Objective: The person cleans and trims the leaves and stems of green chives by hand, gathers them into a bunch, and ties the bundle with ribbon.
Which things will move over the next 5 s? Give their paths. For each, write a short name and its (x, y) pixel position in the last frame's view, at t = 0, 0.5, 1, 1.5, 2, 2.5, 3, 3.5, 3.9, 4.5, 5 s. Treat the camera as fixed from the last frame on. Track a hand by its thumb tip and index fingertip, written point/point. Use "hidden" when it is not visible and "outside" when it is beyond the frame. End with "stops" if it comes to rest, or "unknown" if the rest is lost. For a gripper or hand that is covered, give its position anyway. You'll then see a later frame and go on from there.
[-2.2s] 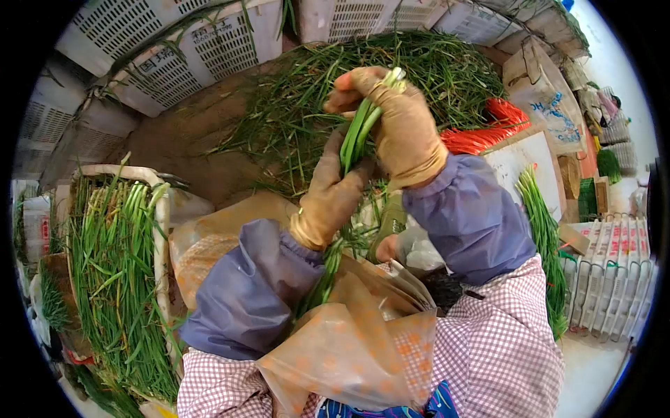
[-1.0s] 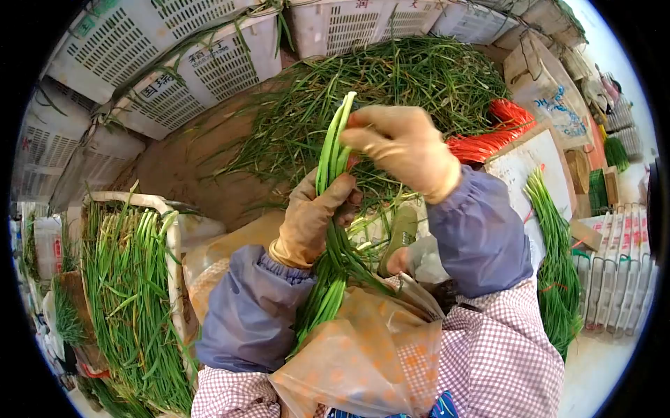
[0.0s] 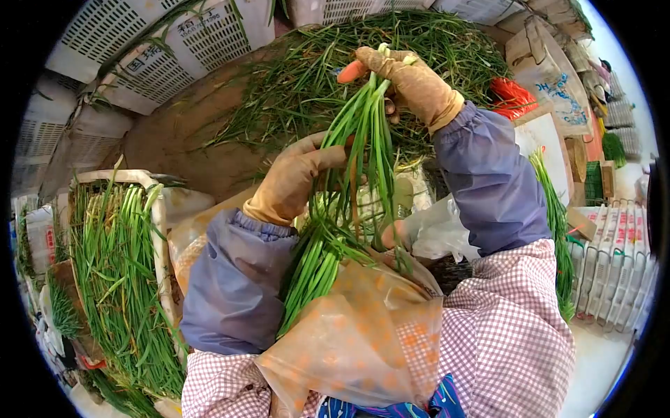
small bunch of cleaned green chives: (364, 141) (370, 143) (370, 145) (370, 158) (402, 143) (444, 104) (423, 124) (494, 113) (396, 206) (383, 219) (360, 260)
large bunch of untrimmed green chives: (312, 266) (312, 266) (312, 266) (312, 266) (312, 266) (312, 266) (312, 266) (312, 266) (339, 268) (323, 302) (304, 343)
withered brown chive leaf: (354, 188) (377, 168) (367, 179) (357, 189) (323, 152) (264, 146) hidden hidden hidden hidden hidden
left hand: (341, 150)/(350, 140) (321, 127)/(315, 96) (348, 118)/(354, 106) (354, 155)/(370, 149) (321, 114)/(321, 111) (204, 84)/(190, 75) (428, 93)/(420, 50) (256, 95)/(268, 73) (304, 250)/(289, 228) (266, 274)/(283, 241) (243, 300)/(260, 256)
right hand: (367, 53)/(354, 80) (402, 62)/(389, 88) (402, 59)/(383, 84) (398, 75)/(373, 96) (457, 76)/(414, 68) (541, 59)/(509, 46) (508, 45)/(460, 34) (595, 104)/(581, 84) (393, 211)/(395, 209) (342, 144)/(335, 155) (318, 203)/(307, 216)

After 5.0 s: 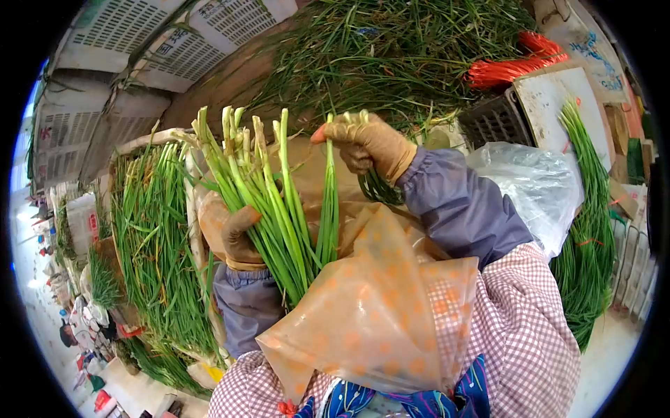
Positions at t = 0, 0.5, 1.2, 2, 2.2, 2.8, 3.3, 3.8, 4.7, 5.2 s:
small bunch of cleaned green chives: (377, 186) (397, 121) (364, 185) (348, 202) (346, 205) (360, 211) (382, 164) (416, 129) (391, 174) (369, 117)
large bunch of untrimmed green chives: (274, 219) (218, 234) (230, 244) (236, 242) (238, 237) (249, 238) (256, 227) (255, 220) (237, 229) (221, 239)
left hand: (249, 212)/(275, 179) (239, 218)/(269, 183) (228, 230)/(230, 187) (220, 236)/(226, 190) (232, 223)/(239, 181) (245, 220)/(263, 192) (292, 223)/(283, 188) (289, 220)/(287, 194) (261, 235)/(276, 206) (258, 231)/(269, 197)
right hand: (331, 127)/(322, 141) (312, 159)/(317, 153) (304, 135)/(304, 147) (296, 186)/(286, 191) (297, 196)/(289, 199) (321, 208)/(305, 212) (302, 176)/(297, 166) (307, 136)/(306, 127) (336, 120)/(330, 117) (354, 37)/(347, 49)

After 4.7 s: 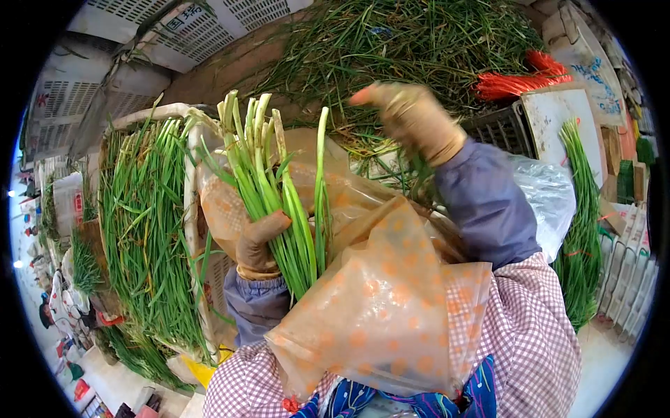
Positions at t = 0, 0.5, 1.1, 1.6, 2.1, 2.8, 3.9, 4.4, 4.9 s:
small bunch of cleaned green chives: (414, 167) (406, 108) (382, 155) (362, 166) (450, 87) (363, 193) (369, 175) (418, 151) (398, 158)
large bunch of untrimmed green chives: (274, 204) (271, 206) (297, 201) (282, 205) (277, 201) (283, 205) (287, 197) stops
left hand: (276, 219)/(292, 190) (275, 214)/(287, 179) (318, 209)/(308, 188) (300, 208)/(297, 182) (284, 214)/(293, 190) (300, 208)/(299, 182) (303, 198)/(303, 177) (311, 203)/(310, 182) (306, 198)/(308, 181)
right hand: (365, 108)/(358, 104) (405, 29)/(391, 40) (320, 187)/(331, 182) (327, 187)/(326, 183) (428, 48)/(435, 37) (312, 171)/(306, 164) (321, 183)/(318, 175) (354, 112)/(352, 112) (364, 92)/(361, 100)

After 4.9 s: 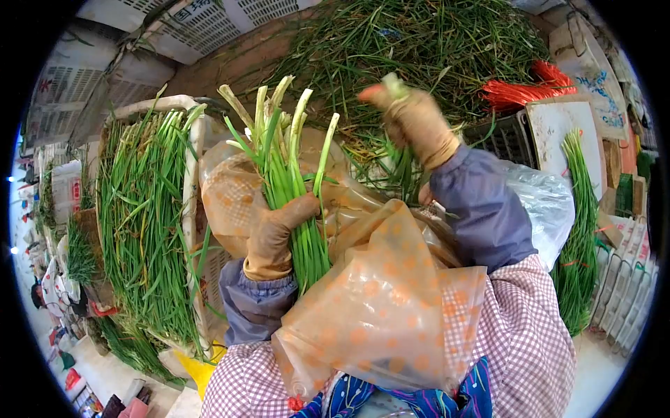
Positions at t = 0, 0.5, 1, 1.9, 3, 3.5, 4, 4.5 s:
small bunch of cleaned green chives: (403, 162) (424, 109) (408, 147) (378, 180) (377, 179) (447, 137) (362, 182) (406, 149)
large bunch of untrimmed green chives: (293, 193) (287, 196) (279, 205) (306, 199) (300, 195) (293, 191) (298, 190) (293, 198)
left hand: (310, 198)/(312, 180) (273, 194)/(312, 170) (252, 188)/(289, 170) (318, 213)/(308, 177) (315, 202)/(322, 181) (313, 198)/(308, 184) stops
right hand: (373, 93)/(370, 102) (426, 44)/(414, 47) (424, 70)/(409, 80) (327, 166)/(324, 158) (328, 172)/(320, 159) (360, 126)/(361, 116) (310, 134)/(313, 138) (406, 71)/(401, 75)

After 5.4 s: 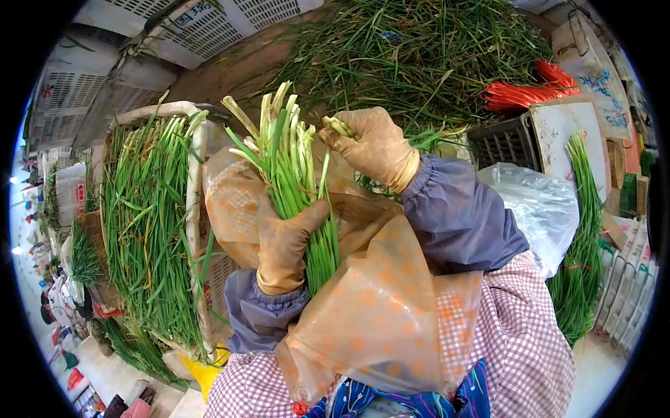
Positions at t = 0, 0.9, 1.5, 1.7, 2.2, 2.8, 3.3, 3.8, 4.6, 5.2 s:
small bunch of cleaned green chives: (372, 176) (430, 112) (385, 174) (413, 116) (374, 172) (384, 164) (365, 181) (369, 186) (368, 194) (391, 177)
large bunch of untrimmed green chives: (298, 199) (287, 199) (274, 207) (274, 205) (277, 194) (284, 198) (294, 189) (288, 196) (292, 197) (285, 199)
left hand: (322, 208)/(309, 190) (295, 203)/(309, 182) (279, 199)/(285, 176) (281, 199)/(293, 177) (288, 199)/(299, 181) (289, 198)/(305, 174) (313, 195)/(316, 185) (299, 192)/(312, 185) (307, 196)/(317, 192) (298, 189)/(309, 188)
right hand: (324, 135)/(329, 133) (451, 54)/(442, 51) (363, 108)/(355, 120) (476, 26)/(468, 29) (333, 114)/(326, 115) (353, 115)/(345, 106) (319, 140)/(327, 139) (331, 160)/(326, 150) (319, 167)/(325, 167) (373, 111)/(361, 103)

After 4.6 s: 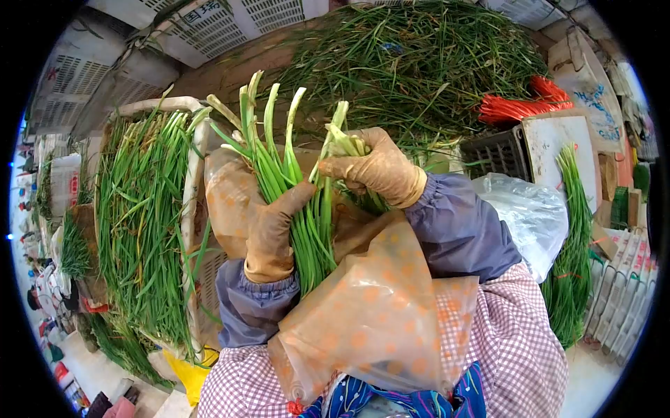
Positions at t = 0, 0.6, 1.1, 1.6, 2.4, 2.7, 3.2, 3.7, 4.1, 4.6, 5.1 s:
small bunch of cleaned green chives: (366, 193) (389, 177) (355, 191) (368, 192) (360, 164) (337, 193) (343, 203) (348, 193) (355, 186) (376, 185) (365, 190)
large bunch of untrimmed green chives: (293, 193) (287, 194) (280, 192) (269, 195) (294, 169) (260, 197) (268, 201) (284, 193) (280, 198) (276, 198) (290, 178)
left hand: (308, 193)/(317, 190) (300, 185)/(311, 185) (294, 189)/(305, 188) (280, 187)/(287, 176) (314, 195)/(306, 163) (294, 211)/(280, 152) (287, 179)/(288, 160) (296, 180)/(307, 179) (300, 185)/(305, 172) (298, 182)/(293, 171) (303, 159)/(305, 146)
right hand: (321, 165)/(327, 166) (375, 115)/(364, 108) (330, 144)/(326, 145) (350, 150)/(350, 147) (321, 115)/(321, 109) (293, 149)/(298, 146) (298, 164)/(302, 159) (301, 161)/(288, 147) (309, 142)/(313, 143) (331, 144)/(336, 137) (325, 153)/(328, 144)

